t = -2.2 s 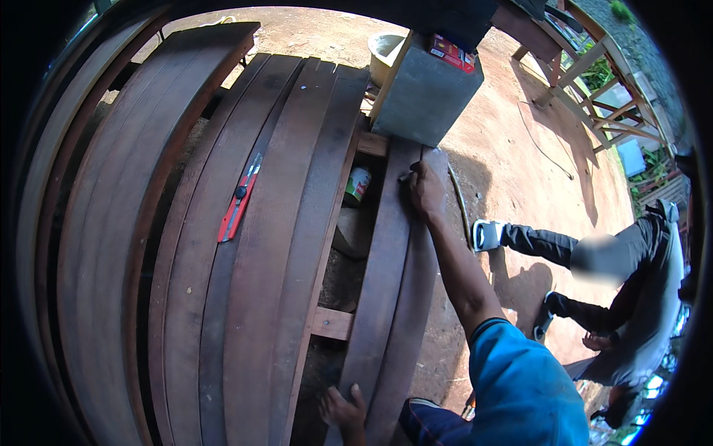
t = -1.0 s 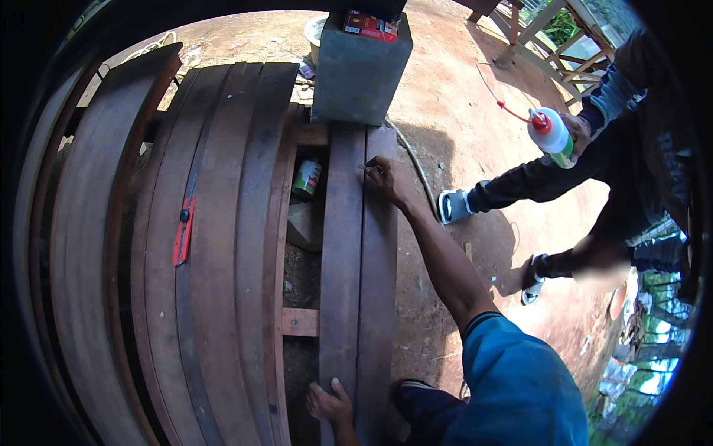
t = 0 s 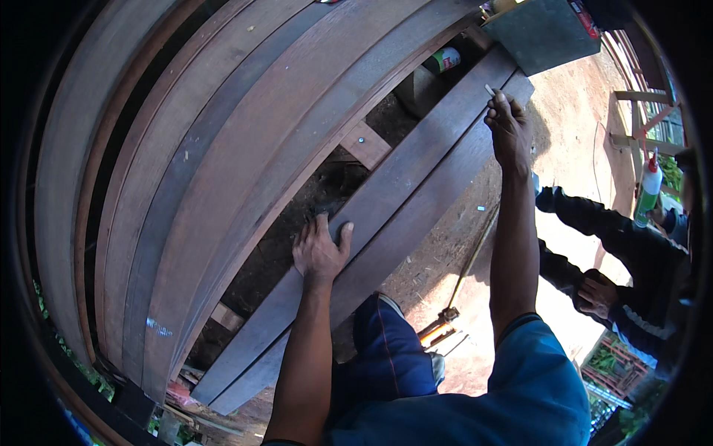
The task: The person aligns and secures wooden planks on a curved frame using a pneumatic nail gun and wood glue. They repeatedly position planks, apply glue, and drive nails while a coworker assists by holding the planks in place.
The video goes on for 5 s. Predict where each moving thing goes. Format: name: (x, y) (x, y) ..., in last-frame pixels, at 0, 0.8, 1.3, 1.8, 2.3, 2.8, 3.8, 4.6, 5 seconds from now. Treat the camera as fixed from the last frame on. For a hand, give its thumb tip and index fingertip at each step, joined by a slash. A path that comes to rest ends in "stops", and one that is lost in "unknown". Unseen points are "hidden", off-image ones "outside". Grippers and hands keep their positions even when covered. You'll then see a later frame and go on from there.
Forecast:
small wooden spacer strip: (490, 91) (290, 300) (269, 338) (216, 389) (239, 394) (265, 397) (338, 360) (354, 352) (355, 355)
left hand: (347, 226)/(323, 217) (284, 410)/(277, 408) (286, 398)/(277, 398) (224, 390)/(236, 369) (226, 389)/(239, 371) (212, 380)/(224, 364) (314, 374)/(321, 357) (322, 373)/(289, 362) (326, 374)/(291, 365)
right hand: (499, 98)/(488, 98) (293, 302)/(295, 295) (271, 339)/(268, 336) (214, 388)/(214, 385) (213, 391)/(213, 387) (266, 394)/(260, 393) (343, 360)/(341, 353) (361, 355)/(357, 346) (362, 359)/(357, 350)

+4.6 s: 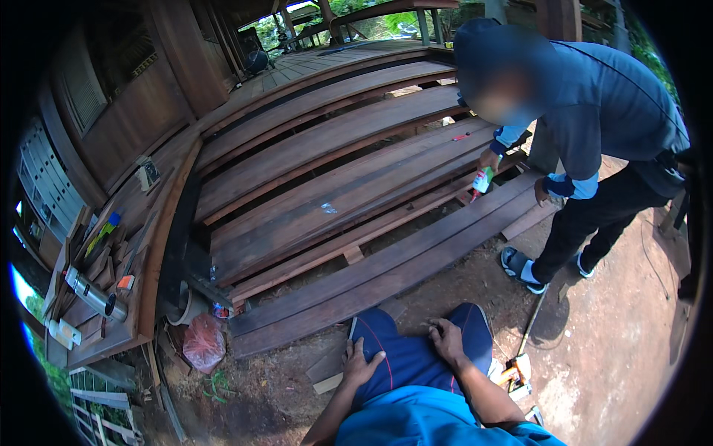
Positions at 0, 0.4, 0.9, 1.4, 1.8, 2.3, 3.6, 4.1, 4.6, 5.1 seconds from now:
white and green glue bottle: (482, 180) (482, 180) (482, 180) (482, 180) (482, 180) (482, 180) (482, 180) (482, 180) (265, 276) (230, 291)
right hand: (432, 327)/(431, 321) (432, 328)/(430, 325) (432, 329)/(429, 326) (433, 329)/(431, 325) (437, 328)/(434, 326) (437, 329)/(435, 327) (436, 329)/(436, 326) (438, 326)/(439, 325) (444, 326)/(447, 326) (444, 324)/(447, 324)

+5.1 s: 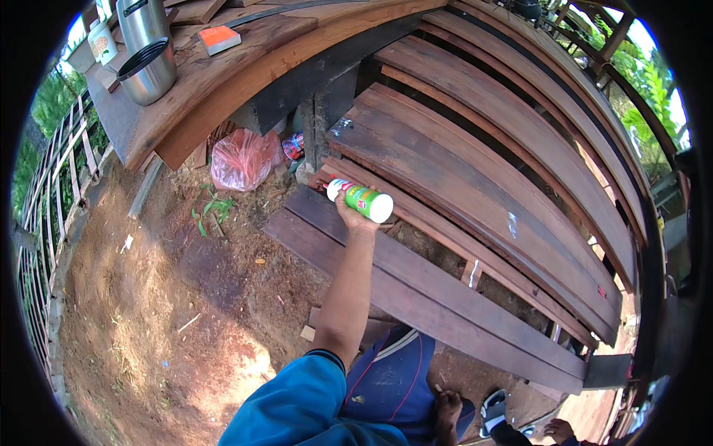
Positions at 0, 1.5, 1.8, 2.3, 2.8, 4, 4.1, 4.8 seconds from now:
white and green glue bottle: (360, 198) (432, 229) (518, 154) (486, 145) (502, 156) stops
long wooden plank with white markings: (515, 227) (515, 227) (515, 227) (515, 227) (531, 246) (469, 277) (468, 275) (467, 269)
small wooden spacer strip: (439, 388) (420, 374) (481, 372) (529, 351) hidden hidden hidden hidden
left hand: (335, 189)/(358, 185) (429, 227)/(410, 198) (512, 162)/(502, 134) (484, 151)/(471, 131) (447, 227)/(460, 182) (407, 278)/(418, 230) (409, 277)/(420, 228) (416, 266)/(425, 222)
right hand: (443, 392)/(444, 393) (421, 375)/(420, 376) (473, 376)/(473, 374) (519, 357)/(522, 357) (531, 293)/(553, 274) (512, 331)/(536, 294) (512, 331)/(536, 293) (499, 322)/(524, 288)

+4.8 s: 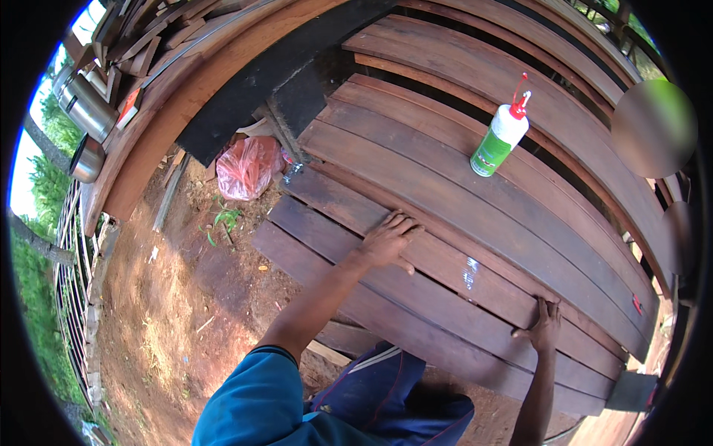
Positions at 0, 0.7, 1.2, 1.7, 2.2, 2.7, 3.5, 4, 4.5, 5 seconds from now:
long wooden plank with white markings: (475, 275) (473, 281) (491, 293) (487, 290) (466, 280) (473, 279) (472, 279) (483, 280) (479, 284) (519, 305)
left hand: (409, 275)/(420, 224) (399, 269)/(413, 219) (390, 268)/(402, 216) (388, 269)/(403, 219) (405, 276)/(415, 230) (359, 212)/(352, 196) (283, 178)/(286, 185) (296, 187)/(296, 187) (282, 180)/(282, 178) (283, 318)/(268, 302)
right hand: (512, 337)/(544, 297) (510, 334)/(540, 295) (501, 332)/(529, 294) (501, 331)/(530, 295) (509, 337)/(539, 300) (520, 327)/(548, 313) unknown

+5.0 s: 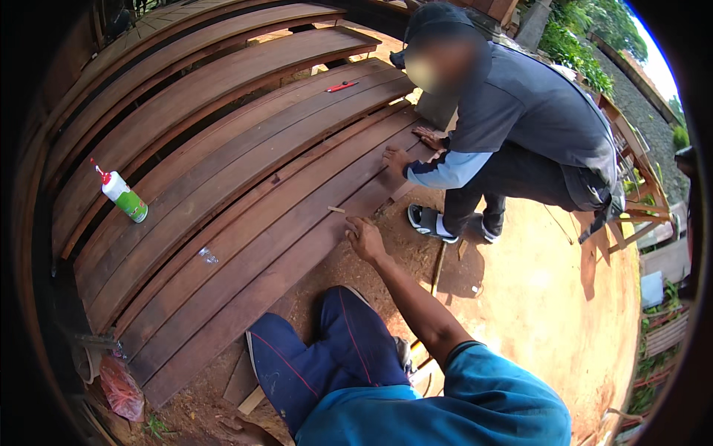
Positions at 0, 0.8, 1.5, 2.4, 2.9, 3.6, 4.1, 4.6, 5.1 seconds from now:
long wooden plank with white markings: (254, 219) (254, 219) (221, 250) (232, 257) (219, 262) (217, 258) (234, 232) (210, 257) (201, 263)
small wooden spacer strip: (336, 210) (336, 204) (154, 328) (137, 354) stops
orange pneumatic nail gun: (414, 355) (414, 355) (414, 355) (414, 355) (414, 355) (414, 355) (414, 355) (414, 355) (327, 324)
left hand: (227, 416)/(213, 422) outside (124, 362)/(131, 363) (129, 350)/(134, 351) (124, 354)/(132, 351) (131, 349)/(132, 347) (127, 347)/(126, 344) (125, 359)/(132, 354) (131, 353)/(134, 357)
right hand: (350, 232)/(349, 218) (339, 204)/(339, 201) (162, 323)/(159, 320) (146, 353)/(143, 351) (145, 355)/(143, 353) (144, 354)/(141, 350) (269, 361)/(265, 345) (426, 329)/(442, 330) (353, 332)/(364, 314)

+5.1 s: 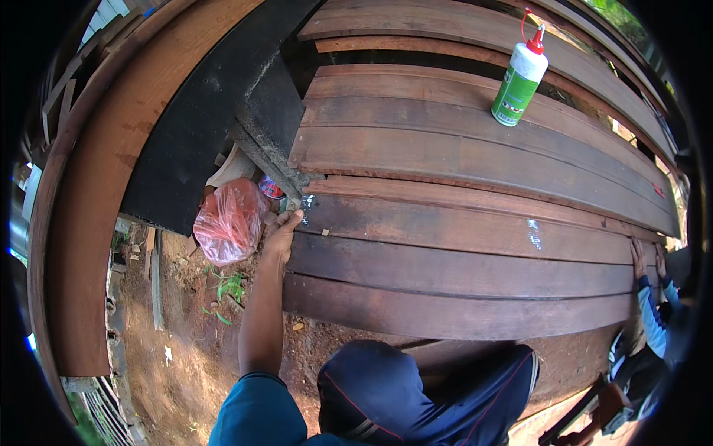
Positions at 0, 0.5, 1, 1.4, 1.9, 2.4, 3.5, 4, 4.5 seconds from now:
orange pneumatic nail gun: (604, 405) (452, 231) (440, 230) (452, 232) (457, 234) (463, 239) (362, 220) (333, 206) (329, 209)
left hand: (299, 213)/(297, 219) (302, 221)/(301, 229) (302, 223)/(300, 236) (303, 221)/(305, 230) (302, 217)/(308, 224) (302, 218)/(307, 225) (303, 217)/(306, 224) (304, 210)/(309, 215) (305, 212)/(309, 211)
right hand: (593, 419)/(597, 406) (468, 260)/(464, 229) (449, 251)/(449, 224) (459, 258)/(455, 227) (459, 259)/(457, 233) (463, 271)/(462, 244) (381, 235)/(378, 209) (343, 226)/(341, 200) (345, 231)/(339, 200)

